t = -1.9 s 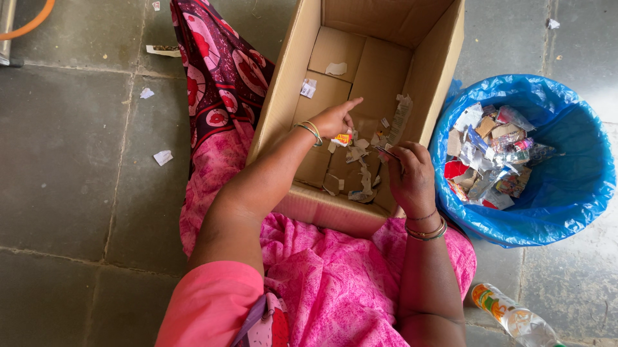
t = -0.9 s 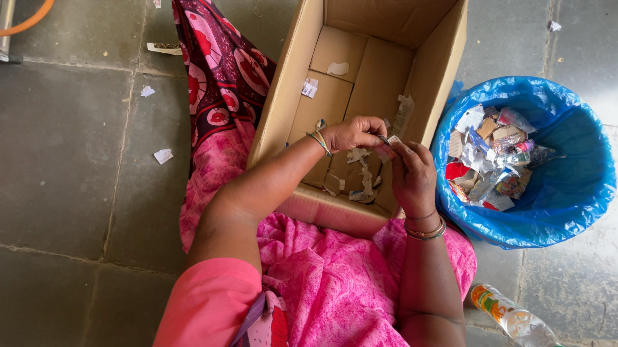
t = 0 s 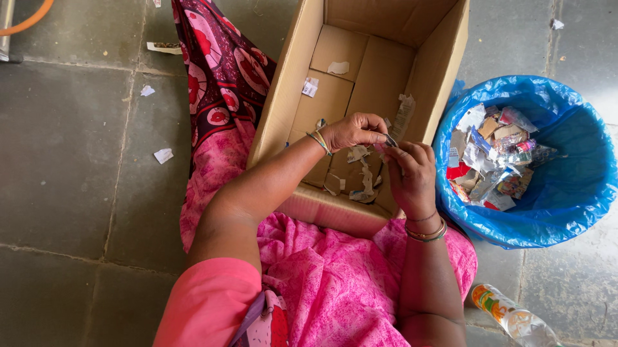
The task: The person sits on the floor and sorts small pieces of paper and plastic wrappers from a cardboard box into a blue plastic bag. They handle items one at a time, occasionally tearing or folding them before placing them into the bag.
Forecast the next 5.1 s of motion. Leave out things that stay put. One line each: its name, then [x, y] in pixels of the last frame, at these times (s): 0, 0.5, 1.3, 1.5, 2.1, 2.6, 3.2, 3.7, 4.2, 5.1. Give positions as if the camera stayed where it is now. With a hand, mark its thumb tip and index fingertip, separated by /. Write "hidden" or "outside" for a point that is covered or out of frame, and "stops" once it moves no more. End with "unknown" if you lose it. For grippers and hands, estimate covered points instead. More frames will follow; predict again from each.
red and yellow wrapper piece: [389, 139] [376, 130] [383, 151] [387, 148] [389, 145] [390, 148] [391, 149] hidden hidden hidden
small brown cardboard piece: hidden hidden hidden hidden hidden hidden [359, 140] [372, 134] [383, 142] [384, 149]
left hand: [383, 139]/[383, 141] [374, 134]/[390, 111] [386, 147]/[401, 126] [376, 126]/[384, 115] [329, 139]/[338, 135] [336, 135]/[338, 133] [358, 136]/[360, 131] [366, 137]/[375, 123] [376, 148]/[388, 136] [347, 159]/[365, 159]
right hand: [391, 157]/[389, 148] [440, 150]/[446, 137] [389, 158]/[392, 141] [390, 156]/[392, 143] [392, 153]/[396, 142] [395, 156]/[398, 149] [397, 154]/[400, 147] [467, 153]/[479, 143] [387, 158]/[384, 151] [393, 159]/[389, 145]

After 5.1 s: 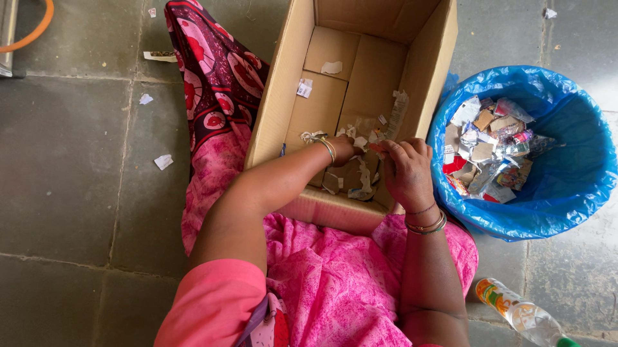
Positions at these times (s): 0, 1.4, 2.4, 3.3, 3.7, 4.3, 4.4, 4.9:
small brown cardboard piece: [377, 147] [382, 141] [374, 146] [436, 124] [430, 125] [421, 125] [420, 126] [391, 136]
left hand: [345, 158]/[363, 157] [360, 134]/[367, 132] [370, 149]/[379, 142] [335, 183]/[336, 180] [334, 183]/[337, 180] [334, 184]/[339, 180] stops
right hand: [386, 155]/[381, 142] [392, 155]/[381, 145] [372, 164]/[370, 154] [413, 143]/[421, 123] [410, 144]/[415, 126] [407, 144]/[409, 129] [406, 144]/[407, 130] [386, 153]/[382, 142]

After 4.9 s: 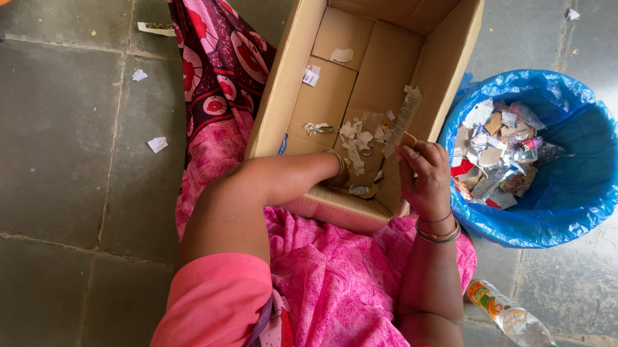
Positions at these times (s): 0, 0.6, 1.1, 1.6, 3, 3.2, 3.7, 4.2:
pinkish cardboard piece: hidden hidden hidden hidden hidden hidden [376, 127] [408, 143]
left hand: [336, 179]/[342, 176] [347, 161]/[372, 150] [354, 158]/[369, 155] [352, 159]/[365, 153] [333, 174]/[338, 171] [344, 166]/[351, 160] [375, 126]/[377, 126] [358, 116]/[349, 111]
right hand: [401, 157]/[398, 146] [400, 158]/[398, 147] [400, 157]/[398, 147] [400, 157]/[397, 147] [452, 148]/[460, 134] [448, 148]/[452, 138] [415, 155]/[415, 145] [411, 153]/[409, 145]

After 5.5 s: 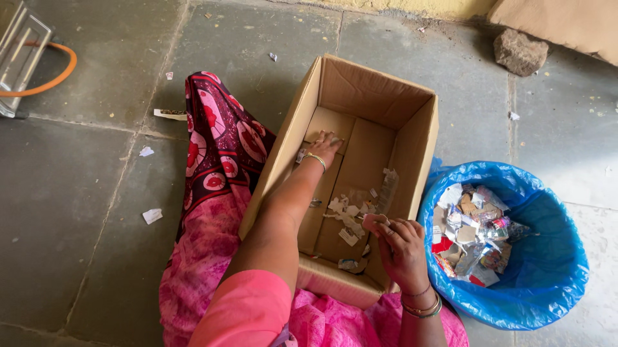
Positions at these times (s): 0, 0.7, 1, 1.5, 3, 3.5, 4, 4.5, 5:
torn white paper scrap: hidden [349, 142] [358, 164] hidden hidden hidden hidden hidden hidden
translucent plastic piece: [387, 189] [387, 189] [387, 189] [387, 189] [387, 189] [398, 176] [407, 165] [409, 161] [358, 169]
pinkish cardboard piece: [374, 224] [390, 214] [428, 194] hidden hidden hidden hidden hidden hidden
left hand: [324, 154]/[341, 141] [344, 140]/[346, 136] [358, 159]/[361, 156] [350, 244]/[350, 211] [273, 164]/[269, 152] [264, 163]/[259, 152] [265, 160]/[260, 148] [267, 160]/[262, 149] [273, 161]/[270, 150]
right hand: [379, 235]/[377, 224] [398, 224]/[398, 217] [422, 212]/[431, 202] [362, 248]/[361, 237] [348, 211]/[345, 194] [362, 166]/[362, 162] [386, 184]/[395, 171] [400, 172]/[407, 169] [364, 168]/[367, 152]

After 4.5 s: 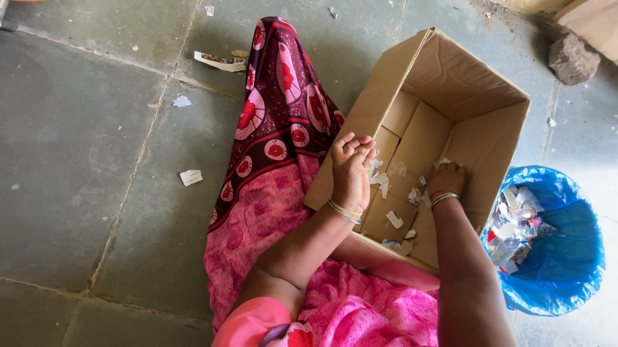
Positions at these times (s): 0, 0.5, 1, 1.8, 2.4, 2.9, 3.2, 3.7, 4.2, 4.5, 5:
translucent plastic piece: [443, 164] [404, 165] [404, 148] [463, 181] [506, 206] stops
left hand: [363, 149]/[352, 134] [376, 151]/[372, 138] [381, 157]/[381, 144] [376, 157]/[376, 145] [366, 147]/[359, 129] [362, 151]/[354, 128] [359, 150]/[350, 129] [359, 149]/[350, 130] [361, 152]/[358, 139] [362, 192]/[367, 185] [356, 249]/[360, 248]
right hand: [436, 174]/[439, 171] [416, 166]/[418, 151] [418, 156]/[434, 136] [538, 166]/[565, 191] [436, 151]/[445, 136] [388, 167]/[388, 154] [366, 154]/[367, 142] [358, 144]/[358, 135] [516, 222]/[514, 218] [527, 239]/[526, 233] [514, 205]/[517, 199]

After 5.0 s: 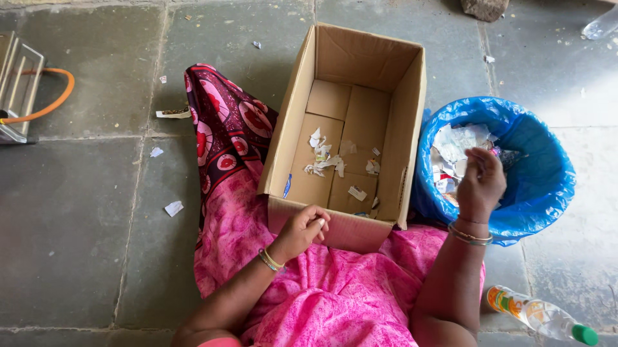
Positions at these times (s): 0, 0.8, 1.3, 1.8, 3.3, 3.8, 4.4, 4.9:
crumpled silver wrapper scrap: [317, 168] [317, 168] [317, 168] hidden hidden [401, 167] hidden hidden
small crumpled printed scrap: [373, 167] [373, 167] [394, 176] [418, 171] hidden hidden hidden hidden
small rectangular paper scrap: [357, 194] hidden hidden [399, 175] hidden hidden hidden hidden
left hand: [322, 222]/[326, 220] [360, 208]/[364, 206] [378, 196]/[378, 194] [405, 162]/[403, 161] [348, 174]/[361, 160] [409, 168]/[416, 153] [324, 178]/[324, 172] [338, 161]/[339, 161]
right hand: [472, 157]/[474, 151] [467, 198]/[459, 186] [492, 209]/[483, 198] [462, 205]/[469, 190] [472, 199]/[479, 190] [447, 201]/[461, 185] [480, 197]/[511, 188] [459, 194]/[474, 183]

